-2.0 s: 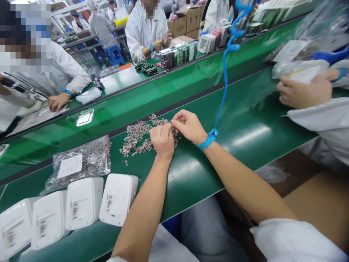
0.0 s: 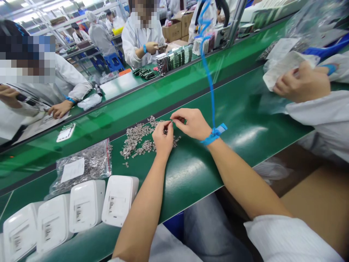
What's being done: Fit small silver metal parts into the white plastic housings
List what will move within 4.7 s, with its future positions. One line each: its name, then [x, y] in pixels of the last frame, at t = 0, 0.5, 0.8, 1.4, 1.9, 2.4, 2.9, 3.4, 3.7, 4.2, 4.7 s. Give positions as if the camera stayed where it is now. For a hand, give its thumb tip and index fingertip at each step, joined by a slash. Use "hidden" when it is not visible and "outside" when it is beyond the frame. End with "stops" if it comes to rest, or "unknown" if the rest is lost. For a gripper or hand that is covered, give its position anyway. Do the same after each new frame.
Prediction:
small bunch of silver metal parts: [170, 123] [170, 123] [171, 126] [170, 126] [163, 128] [168, 126] [171, 127] [175, 124] [170, 126] [171, 124] [167, 124]
left hand: [171, 124]/[172, 124] [171, 123]/[172, 126] [170, 125]/[173, 127] [171, 126]/[173, 128] [161, 124]/[168, 130] [169, 118]/[173, 125] [172, 127]/[169, 123] [174, 126]/[177, 125] [169, 126]/[172, 126] [171, 126]/[172, 126] [164, 124]/[167, 124]
right hand: [176, 120]/[171, 122] [174, 121]/[172, 124] [172, 124]/[177, 126] [172, 122]/[170, 125] unknown

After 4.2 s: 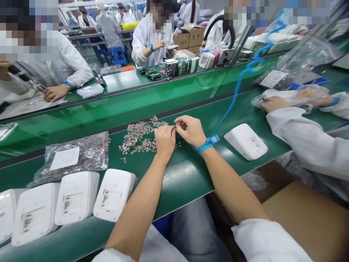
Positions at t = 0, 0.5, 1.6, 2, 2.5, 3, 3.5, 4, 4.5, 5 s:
small bunch of silver metal parts: [174, 127] [172, 126] [171, 123] [175, 125] [173, 128] [175, 126] [179, 129] [182, 130] [175, 125] [174, 123]
left hand: [174, 128]/[175, 129] [169, 125]/[171, 126] [172, 125]/[173, 125] [173, 126]/[175, 126] [172, 126]/[173, 128] [176, 127]/[175, 128] [181, 130]/[179, 132] [184, 130]/[180, 133] [176, 124]/[171, 125] [177, 124]/[172, 125]
right hand: [179, 125]/[174, 124] [175, 124]/[173, 127] [174, 122]/[173, 121] [177, 126]/[178, 125] [173, 127]/[179, 132] [180, 124]/[174, 125] [182, 130]/[181, 130] [182, 138]/[184, 133] [171, 124]/[177, 130] [177, 127]/[175, 123]

